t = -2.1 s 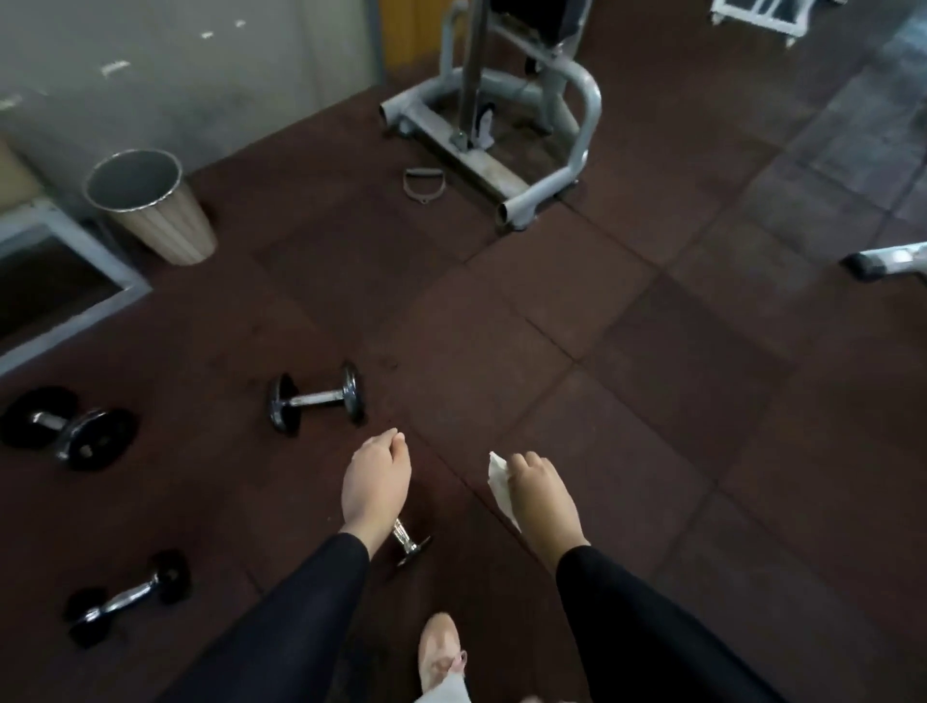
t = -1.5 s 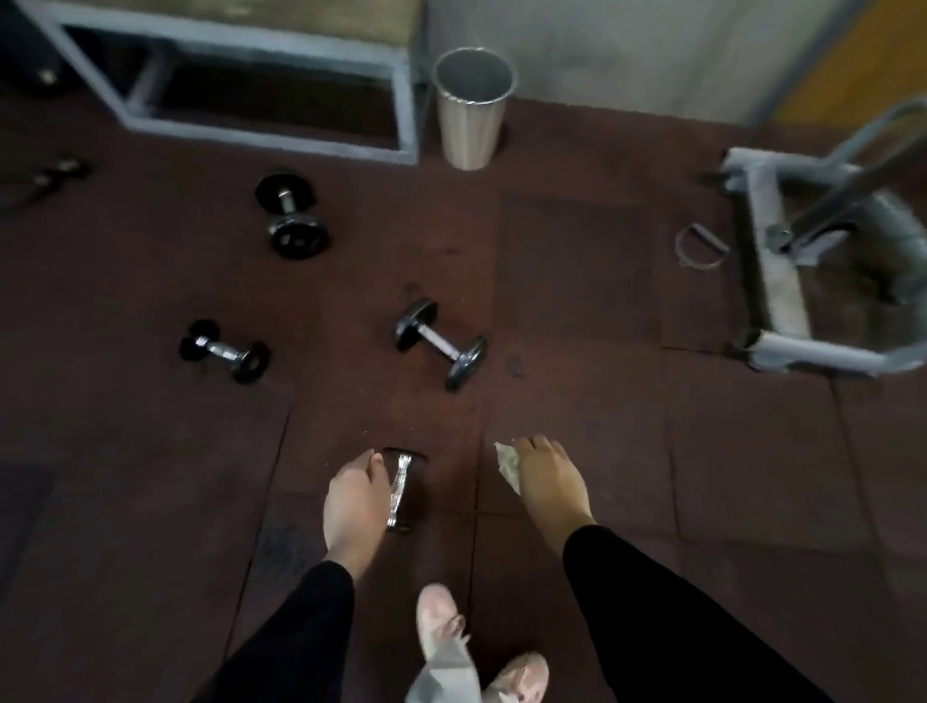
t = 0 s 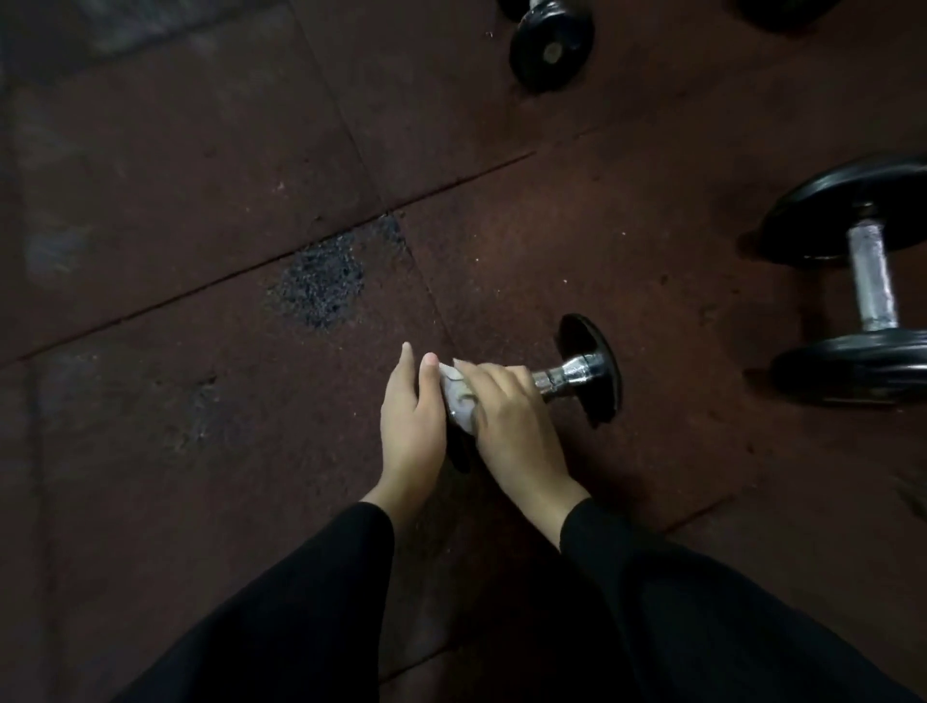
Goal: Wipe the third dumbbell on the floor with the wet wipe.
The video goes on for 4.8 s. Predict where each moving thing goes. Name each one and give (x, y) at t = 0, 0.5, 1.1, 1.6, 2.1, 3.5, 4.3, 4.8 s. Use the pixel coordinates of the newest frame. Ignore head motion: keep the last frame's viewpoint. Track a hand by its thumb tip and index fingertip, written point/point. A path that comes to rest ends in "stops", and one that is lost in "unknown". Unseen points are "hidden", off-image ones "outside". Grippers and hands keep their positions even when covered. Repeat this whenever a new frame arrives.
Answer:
white wet wipe: (459, 397) (461, 399) (458, 402) (491, 390) (485, 399) (497, 383) (567, 369) (494, 394)
left hand: (432, 355)/(407, 335) (430, 355)/(418, 327) (428, 358)/(429, 333) stops
right hand: (470, 401)/(461, 376) (464, 390)/(459, 400) (457, 391)/(462, 405) (462, 407)/(448, 390) (493, 426)/(477, 397) (515, 408)/(504, 400) (495, 360)/(480, 357) (501, 416)/(490, 406)

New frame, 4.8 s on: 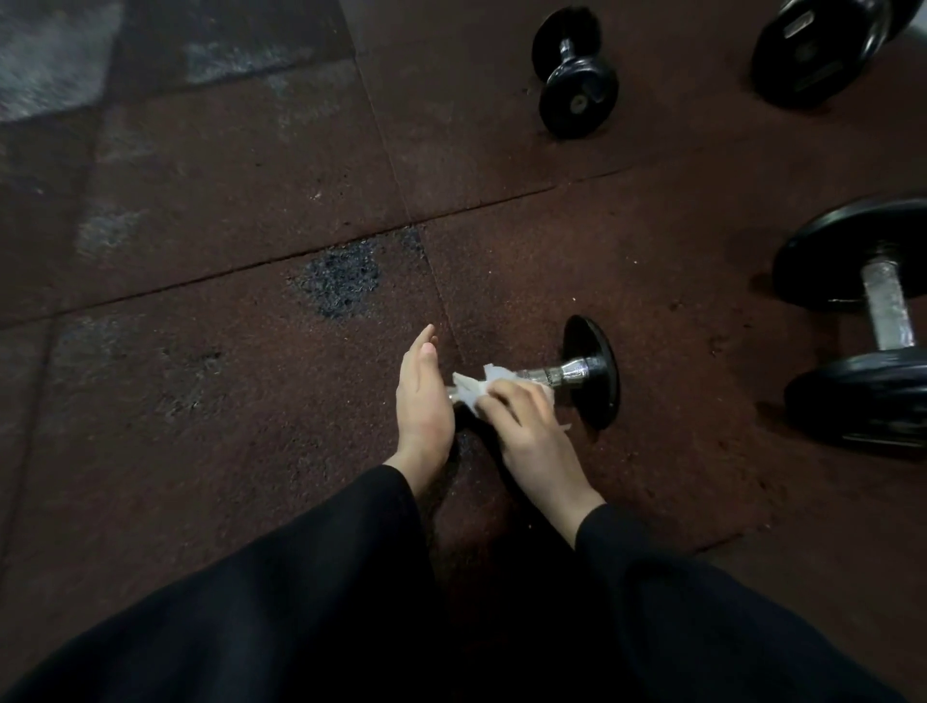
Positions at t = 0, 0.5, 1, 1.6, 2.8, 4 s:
white wet wipe: (490, 387) (532, 378) (566, 370) (584, 359) (548, 356) (449, 384)
right hand: (495, 409)/(484, 401) (545, 412)/(526, 393) (543, 387)/(532, 400) (545, 357)/(541, 351) (556, 359)/(545, 350) (459, 377)/(449, 386)

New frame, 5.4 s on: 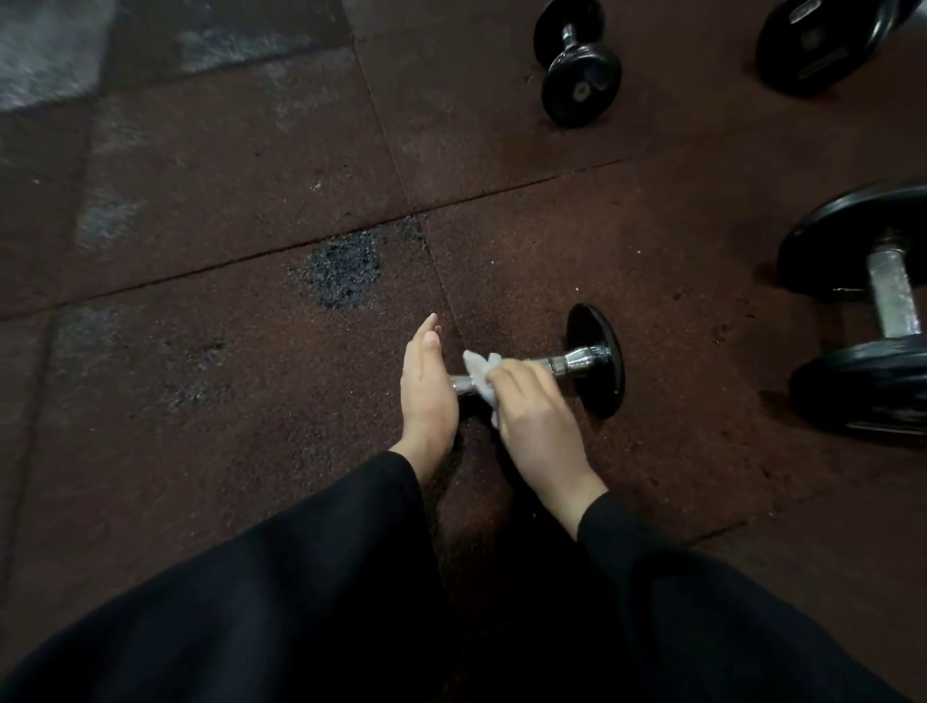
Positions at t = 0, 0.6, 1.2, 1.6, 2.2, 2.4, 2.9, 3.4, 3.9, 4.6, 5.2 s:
white wet wipe: (482, 377) (492, 358) (526, 350) (594, 372) (595, 368) (594, 369) (586, 363) (577, 358) (590, 394) (444, 378) (456, 374)
small dumbbell with thin black plates and chrome handle: (524, 373) (522, 373) (521, 375) (520, 376) (521, 377) (521, 376) (522, 373) (516, 373) (516, 394) (512, 368) (509, 365)
left hand: (426, 333)/(436, 310) (426, 335)/(434, 311) (427, 335)/(434, 310) (425, 334)/(434, 310) (428, 337)/(432, 313) (428, 336)/(434, 313) (435, 328)/(431, 309) (457, 384)/(419, 338) (442, 389)/(446, 398) (413, 331)/(440, 345) (415, 329)/(427, 334)
right hand: (500, 400)/(490, 393) (491, 351)/(488, 353) (546, 364)/(534, 351) (547, 354)/(542, 344) (547, 342)/(543, 336) (543, 346)/(544, 337) (566, 382)/(559, 373) (579, 379)/(574, 368) (545, 366)/(548, 348) (458, 377)/(446, 382) (468, 403)/(462, 391)

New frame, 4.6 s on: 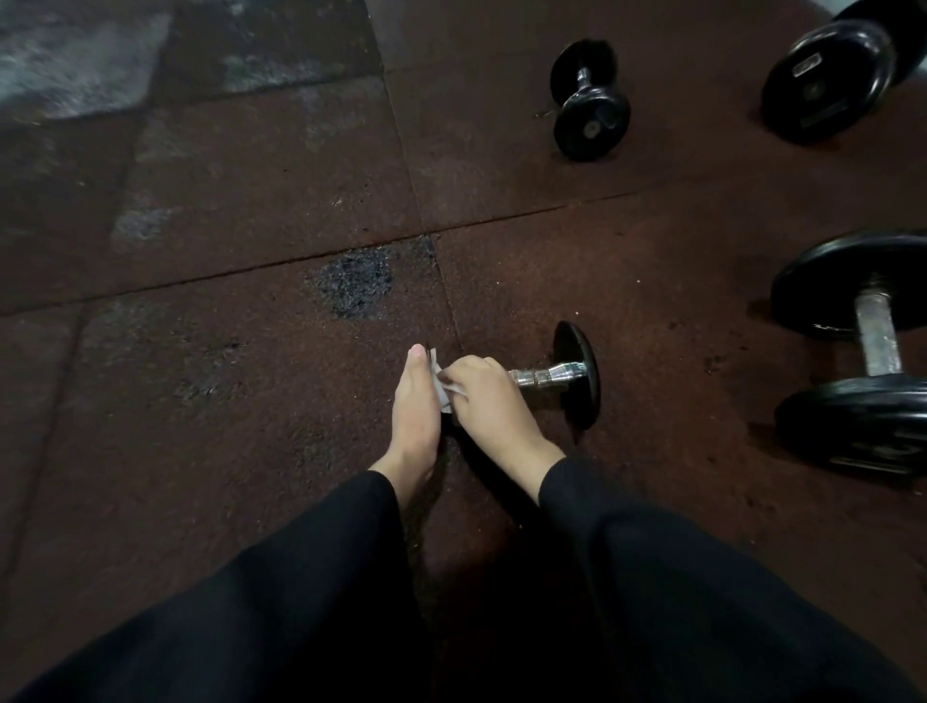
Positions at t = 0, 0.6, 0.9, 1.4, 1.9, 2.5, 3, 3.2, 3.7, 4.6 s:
white wet wipe: (443, 387) (456, 384) (448, 390) (475, 379) (492, 363) (533, 352) (563, 382) (583, 412) (584, 424) (580, 420)
left hand: (417, 341)/(442, 356) (419, 339)/(431, 346) (420, 342)/(452, 375) (419, 345)/(420, 342) (421, 346)/(417, 344) (422, 348)/(417, 345) (421, 347)/(417, 344) (421, 349)/(417, 346) (445, 361)/(410, 346) (429, 395)/(422, 402)
right hand: (457, 388)/(445, 391) (465, 413)/(460, 401) (457, 417)/(454, 423) (488, 398)/(486, 393) (502, 343)/(503, 344) (527, 396)/(532, 401) (536, 372)/(541, 351) (537, 361)/(548, 342) (536, 380)/(548, 366) (531, 375)/(537, 358)

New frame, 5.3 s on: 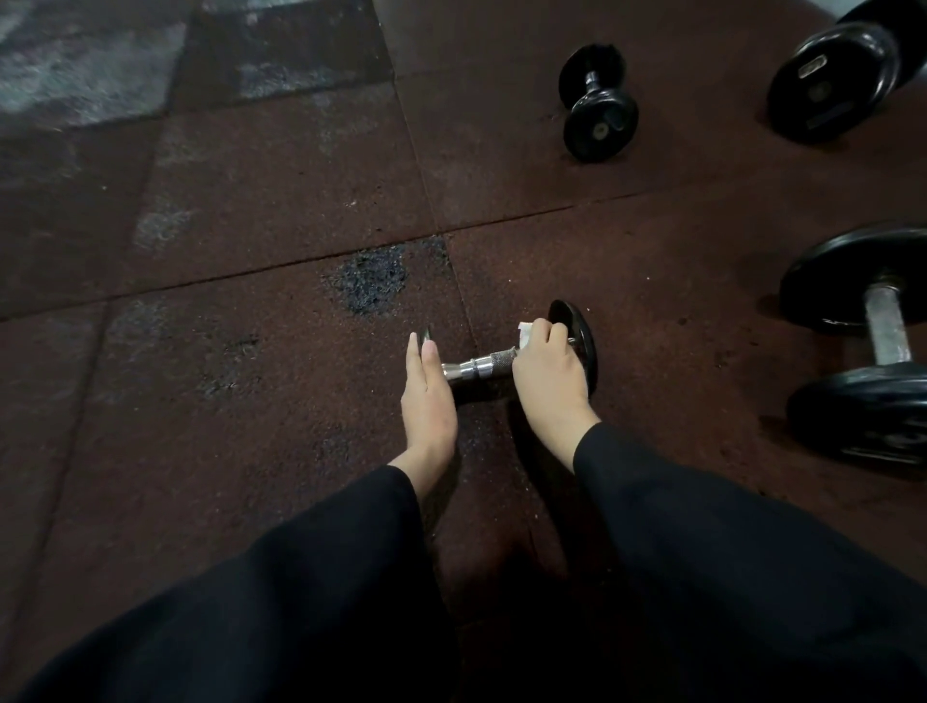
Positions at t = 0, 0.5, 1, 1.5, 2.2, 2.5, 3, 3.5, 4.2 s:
white wet wipe: (526, 336) (448, 366) (455, 367) (452, 364) (465, 375) (464, 361) (461, 370) (458, 379) (499, 356)
right hand: (543, 366)/(539, 381) (461, 384)/(451, 358) (474, 396)/(472, 377) (473, 381)/(468, 367) (489, 421)/(483, 392) (487, 386)/(472, 363) (464, 340)/(467, 342) (476, 410)/(472, 397) (519, 358)/(510, 360)

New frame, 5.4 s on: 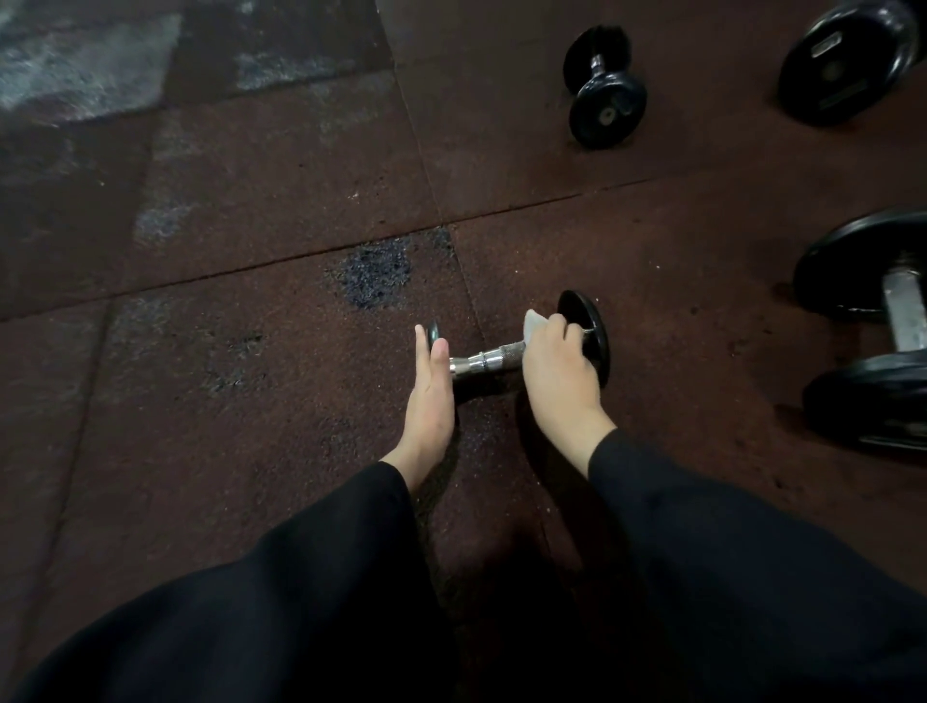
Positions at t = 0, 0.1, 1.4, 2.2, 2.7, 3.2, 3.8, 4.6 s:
white wet wipe: (535, 325) (524, 328) (593, 372) (511, 339) (464, 375) (463, 392) (472, 373) (480, 359)
right hand: (556, 342)/(536, 384) (546, 342)/(541, 367) (562, 370)/(555, 344) (518, 337)/(515, 324) (469, 372)/(462, 356) (466, 383)/(463, 381) (482, 373)/(481, 387) (488, 352)/(482, 342)

